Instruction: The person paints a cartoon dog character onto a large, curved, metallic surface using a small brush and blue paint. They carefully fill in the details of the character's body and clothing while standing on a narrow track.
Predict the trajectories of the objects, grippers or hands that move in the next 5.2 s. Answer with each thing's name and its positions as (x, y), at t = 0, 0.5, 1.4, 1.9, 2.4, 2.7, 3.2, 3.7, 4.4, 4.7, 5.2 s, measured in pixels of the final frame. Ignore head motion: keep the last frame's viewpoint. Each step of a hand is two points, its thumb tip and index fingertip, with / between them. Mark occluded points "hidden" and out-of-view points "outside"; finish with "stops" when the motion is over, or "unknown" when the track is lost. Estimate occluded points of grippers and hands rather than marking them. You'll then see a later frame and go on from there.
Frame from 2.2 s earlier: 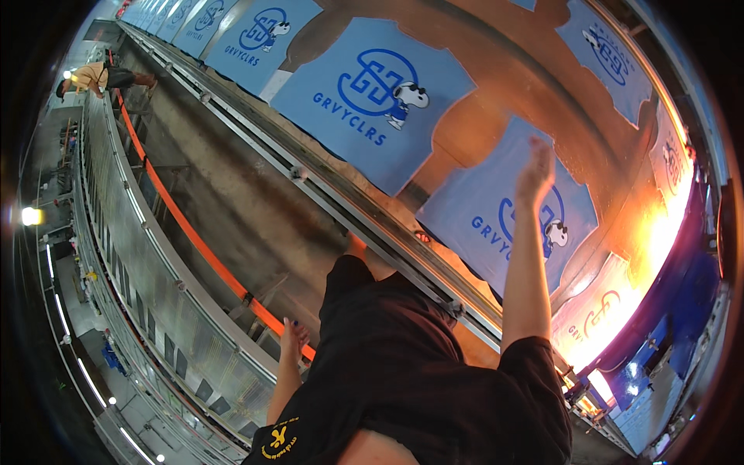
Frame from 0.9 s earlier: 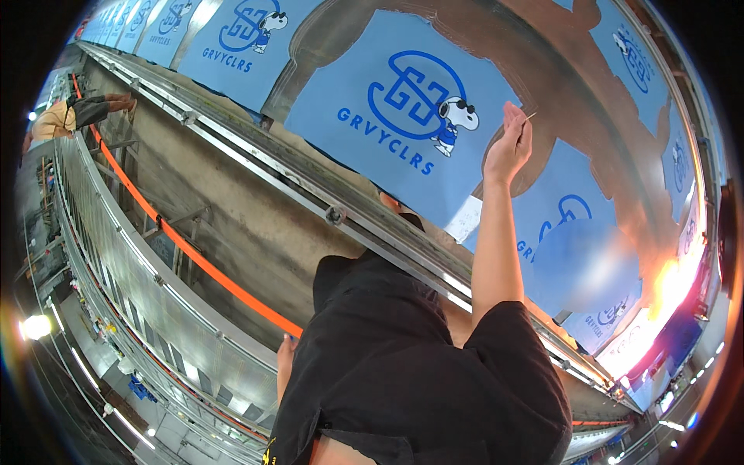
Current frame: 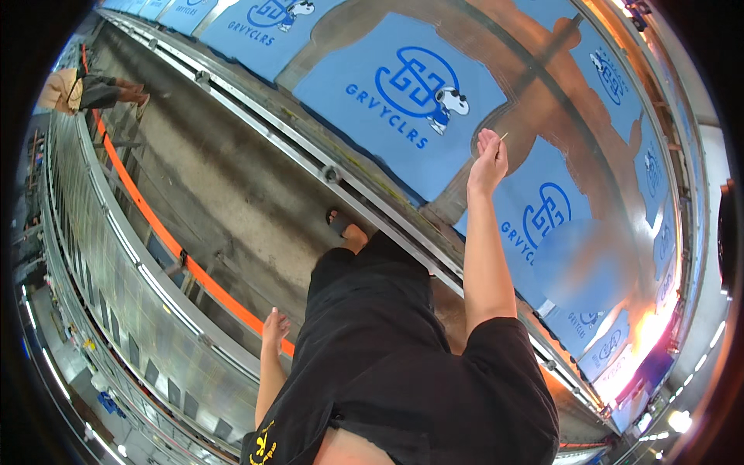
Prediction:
thin toothpick-like paint stick: (503, 137) (483, 127) outside outside outside outside outside outside outside outside outside
left hand: (263, 311)/(269, 312) (214, 286)/(223, 292) (151, 237)/(163, 248) (141, 188)/(150, 199) (116, 160)/(123, 166) (115, 168)/(120, 177) (100, 92)/(103, 100) (103, 92)/(105, 100) (98, 102)/(101, 110) (99, 88)/(103, 94) (91, 76)/(93, 83)
right hand: (492, 134)/(480, 126) (477, 127)/(472, 121) outside/(313, 3) (281, 0)/(287, 3) outside outside outside outside outside outside outside

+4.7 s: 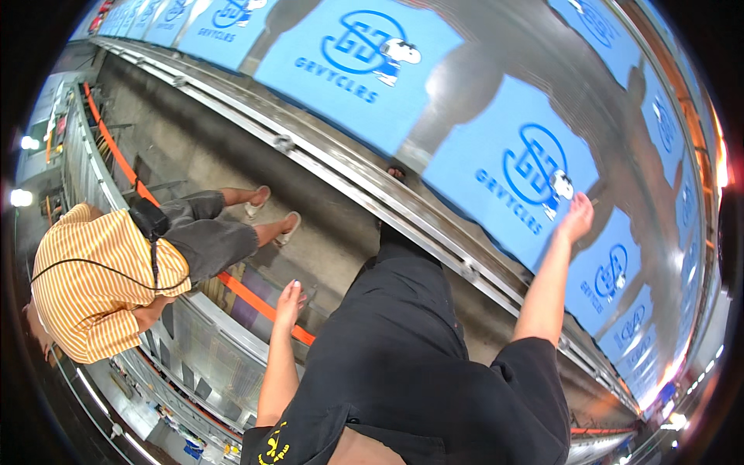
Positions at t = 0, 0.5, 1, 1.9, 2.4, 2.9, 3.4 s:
thin toothpick-like paint stick: (551, 151) (461, 59) (450, 60) (290, 65) (315, 56) (317, 53) (378, 66)
left hand: (295, 282)/(296, 281) (226, 243)/(230, 248) (200, 182)/(206, 190) (264, 23)/(293, 41) (287, 18)/(321, 40) (289, 16)/(319, 37) (271, 22)/(296, 35)
right hand: (582, 200)/(579, 193) (457, 61)/(448, 56) (441, 60)/(439, 59) (287, 73)/(292, 69) (309, 66)/(315, 58) (317, 60)/(321, 56) (376, 77)/(380, 67)

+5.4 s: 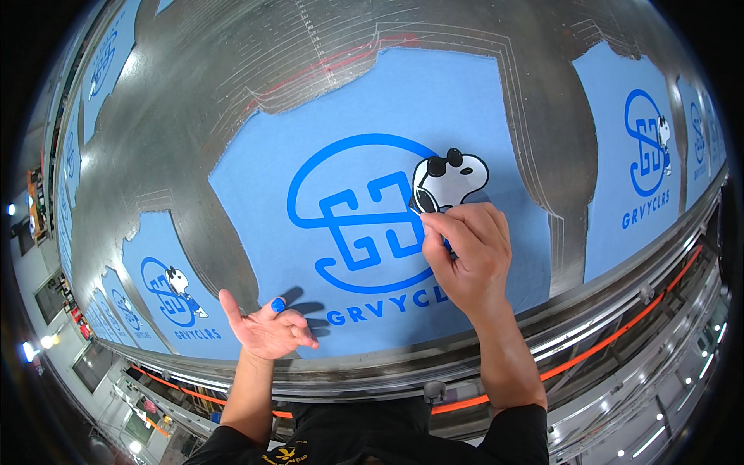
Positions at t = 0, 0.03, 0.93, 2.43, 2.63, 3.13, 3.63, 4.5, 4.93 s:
thin toothpick-like paint stick: (416, 212) (416, 212) (425, 214) (425, 216) (426, 216) (427, 218) (424, 216) (484, 227) (482, 231)
right hand: (433, 229)/(430, 218) (433, 229)/(430, 218) (439, 230)/(440, 220) (443, 231)/(443, 222) (443, 231)/(442, 222) (443, 233)/(441, 222) (442, 232)/(440, 222) (495, 242)/(499, 234) (495, 245)/(499, 237)

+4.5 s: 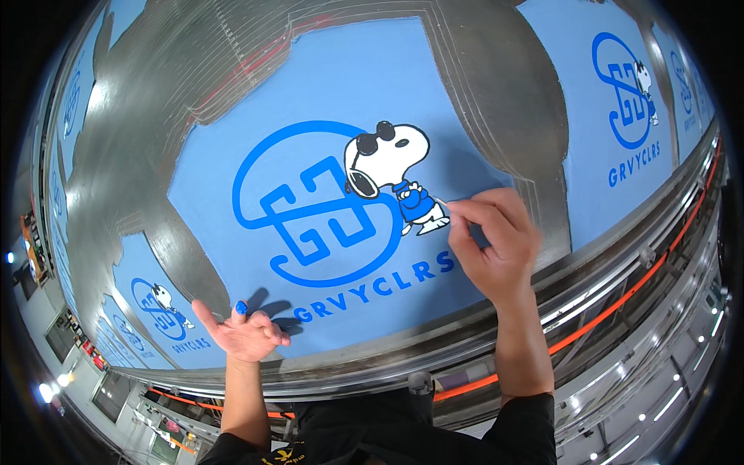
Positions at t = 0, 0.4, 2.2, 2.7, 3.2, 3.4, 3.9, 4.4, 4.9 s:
thin toothpick-like paint stick: (441, 201) (440, 206) (441, 205) (439, 204) (434, 200) (437, 198) (435, 200) (469, 174) (412, 186)
right hand: (458, 216)/(457, 207) (459, 220)/(458, 210) (460, 221)/(458, 209) (459, 220)/(457, 209) (453, 216)/(453, 205) (454, 214)/(452, 203) (453, 214)/(452, 204) (482, 184)/(478, 173) (418, 207)/(416, 183)

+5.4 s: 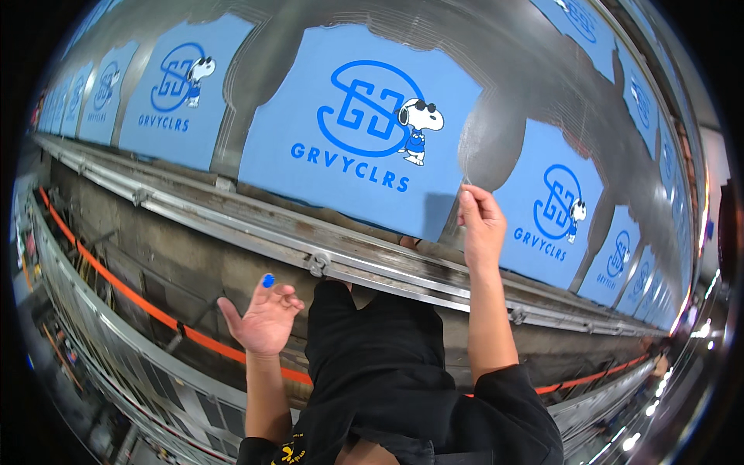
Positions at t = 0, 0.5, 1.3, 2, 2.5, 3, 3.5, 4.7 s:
thin toothpick-like paint stick: (465, 181) (428, 152) (428, 154) (417, 157) stops
left hand: (218, 297)/(269, 275) (228, 95)/(291, 68) (268, 76)/(327, 54) (263, 81)/(321, 52) stops
right hand: (466, 195)/(462, 190) (436, 164)/(435, 157) (431, 167)/(432, 156) (423, 173)/(426, 161) stops

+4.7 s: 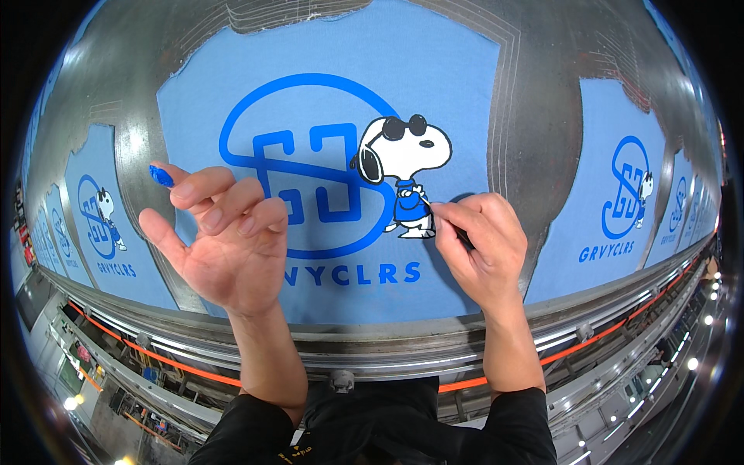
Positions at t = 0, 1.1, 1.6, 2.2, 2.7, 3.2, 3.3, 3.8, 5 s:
thin toothpick-like paint stick: (425, 201) (438, 222) (424, 208) (425, 209) (454, 209) (430, 215) stops
right hand: (441, 220)/(443, 210) (439, 233)/(452, 225) (434, 225)/(446, 221) (434, 228)/(444, 224) (460, 228)/(467, 215) (444, 236)/(447, 225) (444, 235)/(448, 224) stops

